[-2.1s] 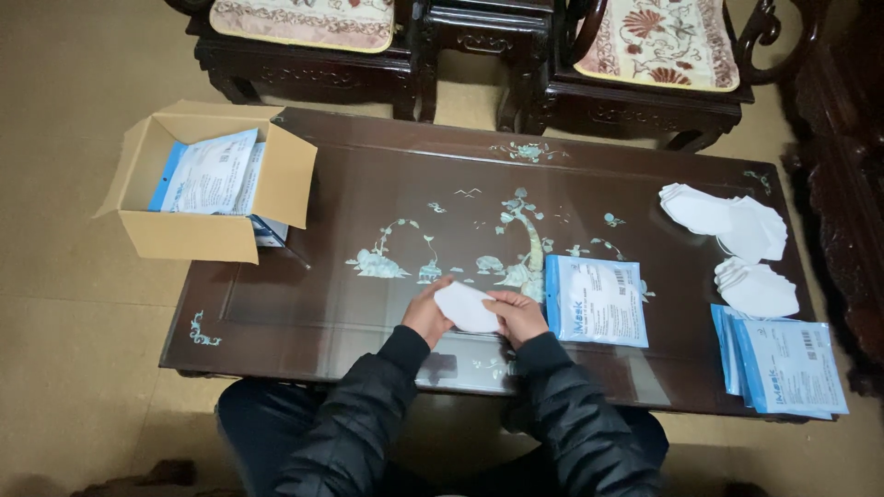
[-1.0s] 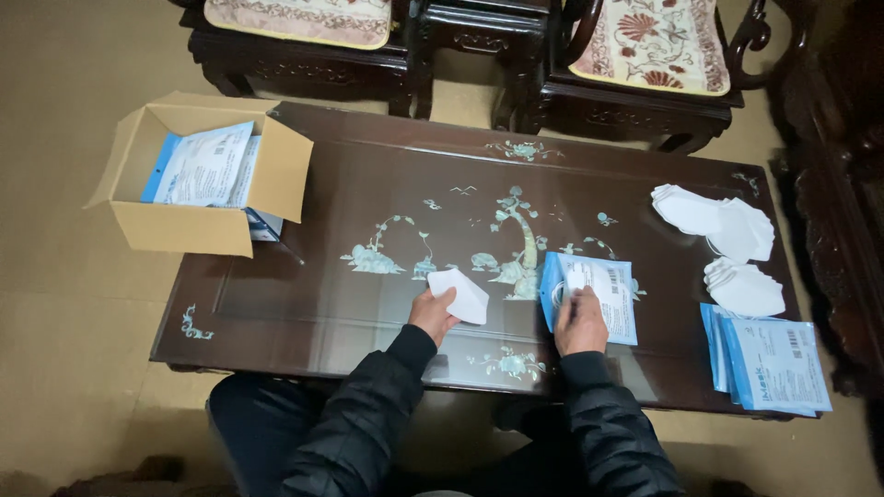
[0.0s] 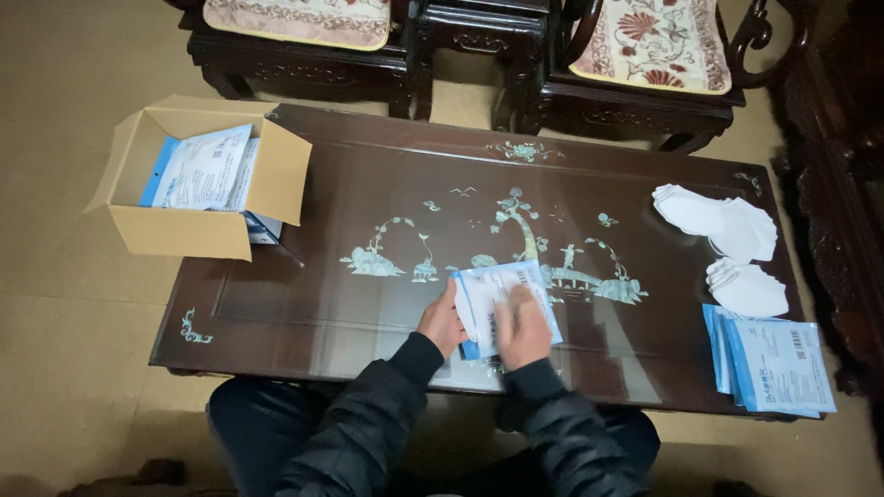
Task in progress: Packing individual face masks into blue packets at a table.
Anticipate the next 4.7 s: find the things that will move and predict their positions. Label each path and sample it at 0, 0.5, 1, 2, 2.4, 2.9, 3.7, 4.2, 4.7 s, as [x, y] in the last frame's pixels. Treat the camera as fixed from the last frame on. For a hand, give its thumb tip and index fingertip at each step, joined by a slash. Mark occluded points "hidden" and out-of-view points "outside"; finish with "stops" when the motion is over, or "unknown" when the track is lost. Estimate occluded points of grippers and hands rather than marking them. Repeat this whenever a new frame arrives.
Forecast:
blue mask packet: [506, 306] [500, 305] [499, 303] [497, 305] [420, 222] [208, 156] [180, 158] stops
small stack of white face masks: [746, 287] [746, 287] [746, 287] [746, 287] [746, 287] [746, 287] [746, 287] [766, 256] [697, 271]
left hand: [456, 273]/[473, 291] [508, 285]/[502, 288] [504, 300]/[490, 300] [476, 296]/[435, 291] [377, 237]/[372, 241] [172, 163]/[139, 119] [363, 255]/[359, 234] [429, 287]/[413, 263] [424, 296]/[409, 272]
right hand: [499, 305]/[509, 297] [506, 304]/[525, 272] [506, 305]/[521, 274] [502, 300]/[516, 278] [533, 311]/[557, 295] [540, 317]/[562, 298] [524, 292]/[547, 271] [758, 281]/[787, 253] [671, 284]/[687, 282]

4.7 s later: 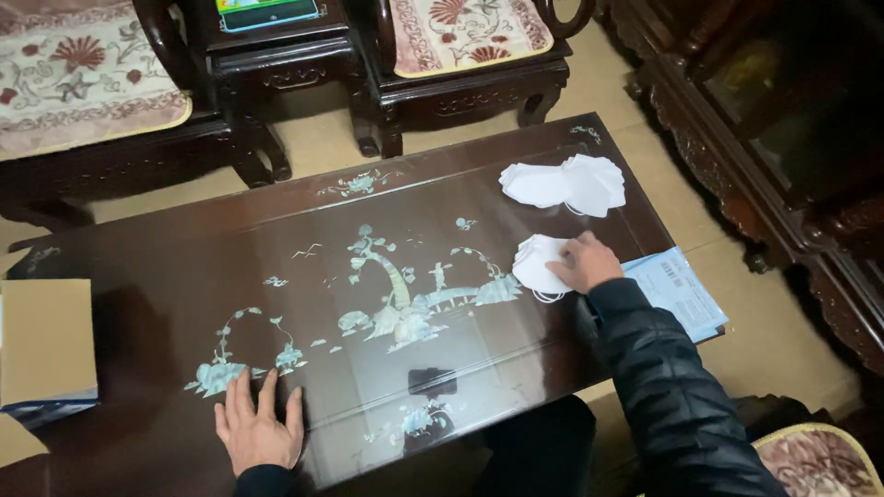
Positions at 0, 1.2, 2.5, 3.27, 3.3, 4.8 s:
small stack of white face masks: [547, 264] [180, 393] [156, 399] stops
white folded face mask: hidden hidden [318, 369] [349, 342] [349, 341] [348, 369]
left hand: [297, 395]/[273, 375] [211, 375]/[192, 375] [321, 396]/[300, 382] [350, 369]/[348, 364] [350, 369]/[348, 364] [341, 366]/[337, 360]
right hand: [549, 267]/[564, 257] [399, 351]/[420, 319] [389, 344]/[389, 327] [364, 361]/[366, 359] [365, 361]/[367, 359] [630, 327]/[637, 313]

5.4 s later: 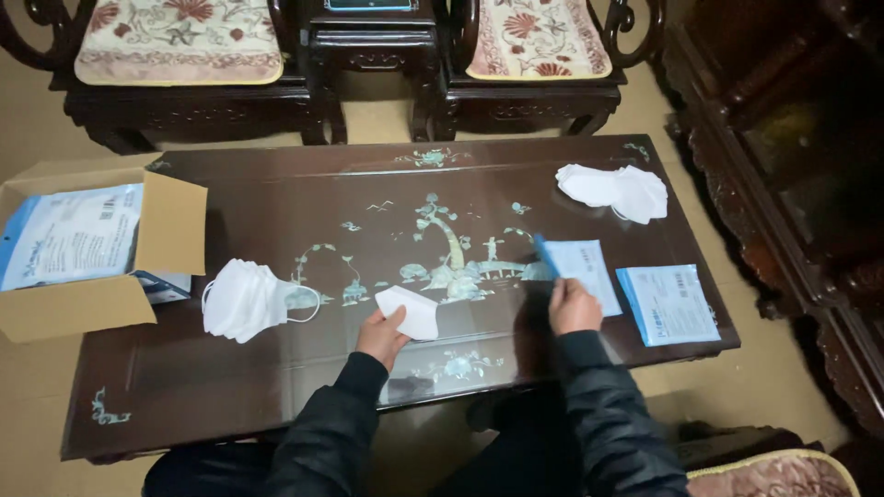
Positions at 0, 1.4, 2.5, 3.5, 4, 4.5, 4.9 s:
blue mask packet: [577, 276] [546, 269] [463, 296] [438, 311] [439, 311] [438, 313] [538, 298]
left hand: [406, 305]/[400, 302] [409, 308]/[405, 306] [415, 316]/[399, 327] [436, 308]/[425, 309] [431, 309]/[425, 310] [389, 314]/[380, 306] [323, 295]/[314, 278]
right hand: [557, 282]/[562, 286] [526, 279]/[530, 282] [446, 319]/[449, 316] [436, 311]/[442, 284] [433, 314]/[438, 286] [417, 322]/[431, 292] [519, 297]/[530, 277]

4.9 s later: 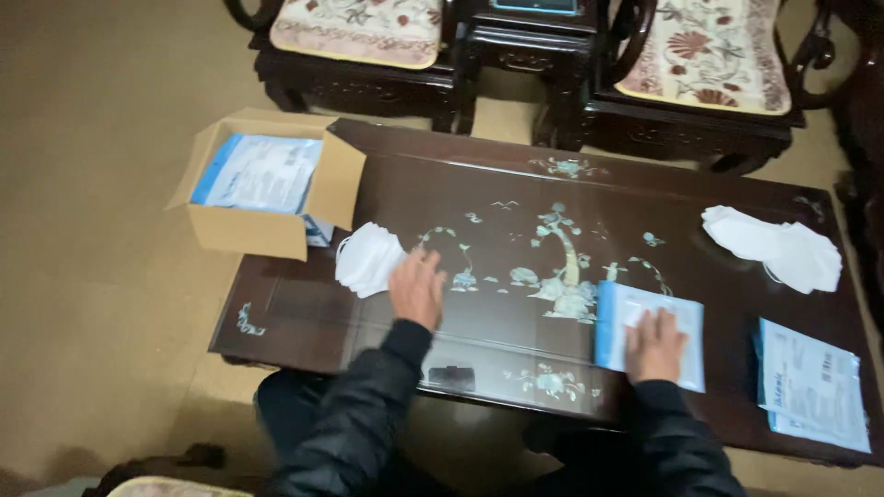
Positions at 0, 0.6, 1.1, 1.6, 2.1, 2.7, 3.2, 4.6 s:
blue mask packet: [651, 335] [674, 341] [675, 341] [673, 339] [675, 340] [675, 340] [675, 340] [653, 331]
white folded face mask: hidden hidden hidden hidden [515, 305] [514, 287] [514, 297] [505, 310]
left hand: [441, 273]/[437, 255] [340, 268]/[319, 259] [342, 270]/[320, 244] [351, 267]/[348, 270] [499, 298]/[486, 297] [507, 303]/[500, 301] [500, 310]/[499, 303] [505, 297]/[497, 294]
right hand: [628, 328]/[646, 311] [652, 334]/[667, 319] [653, 334]/[668, 319] [648, 335]/[668, 323] [520, 316]/[528, 309] [518, 305]/[518, 309] [525, 312]/[526, 309] [617, 333]/[626, 338]

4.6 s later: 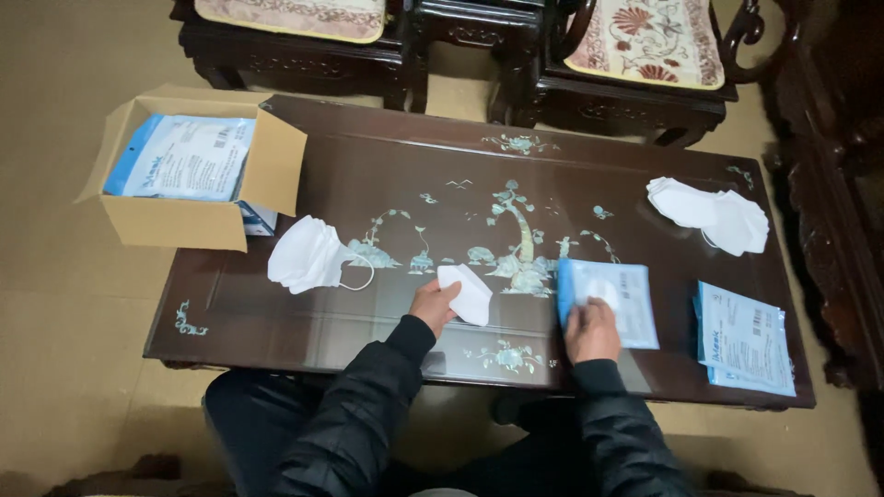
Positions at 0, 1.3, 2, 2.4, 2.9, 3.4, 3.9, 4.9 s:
blue mask packet: [606, 304] [512, 299] [509, 298] [509, 297] [517, 298] [615, 304] stops
white folded face mask: [466, 294] [488, 287] hidden hidden hidden hidden hidden hidden
left hand: [465, 280]/[457, 279] [511, 297]/[485, 291] [496, 297]/[485, 295] [491, 302]/[481, 311] [427, 291]/[423, 283] [432, 289]/[430, 281] [299, 272]/[272, 256] [294, 264]/[296, 255]
right hand: [574, 308]/[583, 313] [508, 301]/[519, 274] [504, 302]/[514, 275] [501, 304]/[511, 277] [497, 303]/[514, 279] [596, 304]/[608, 286] [601, 305]/[606, 289] [594, 305]/[609, 287]

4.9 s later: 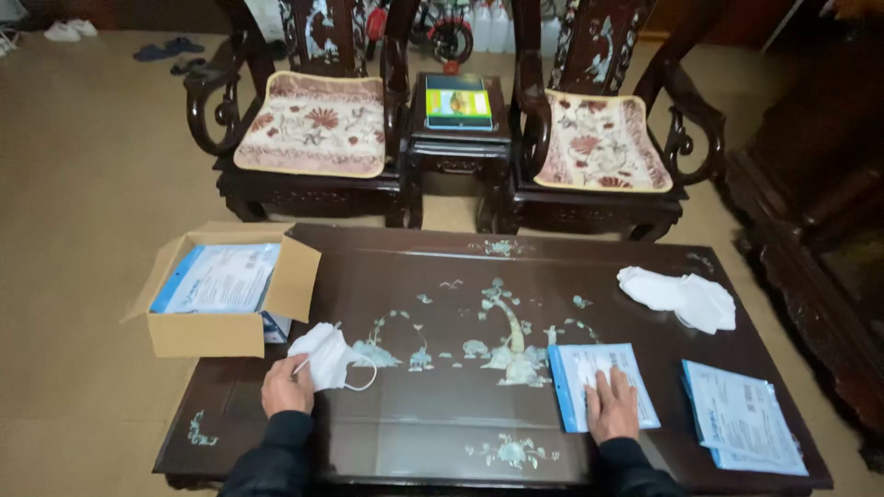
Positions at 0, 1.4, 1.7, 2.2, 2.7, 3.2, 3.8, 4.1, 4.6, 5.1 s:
blue mask packet: [602, 387] [603, 382] [603, 382] [603, 382] [603, 382] [603, 382] [607, 380] [535, 380] [511, 383] [503, 388]
white folded face mask: hidden [342, 390] [463, 359] [458, 354] [466, 373] [457, 379] [457, 376] [483, 395] [472, 394] [469, 396]
left hand: [306, 366]/[308, 358] [332, 369]/[325, 370] [444, 363]/[444, 366] [460, 368]/[458, 369] [454, 377]/[455, 372] [460, 367]/[453, 369] [458, 369]/[455, 369] [484, 387]/[480, 390] [469, 391]/[465, 395] [470, 372]/[470, 383]

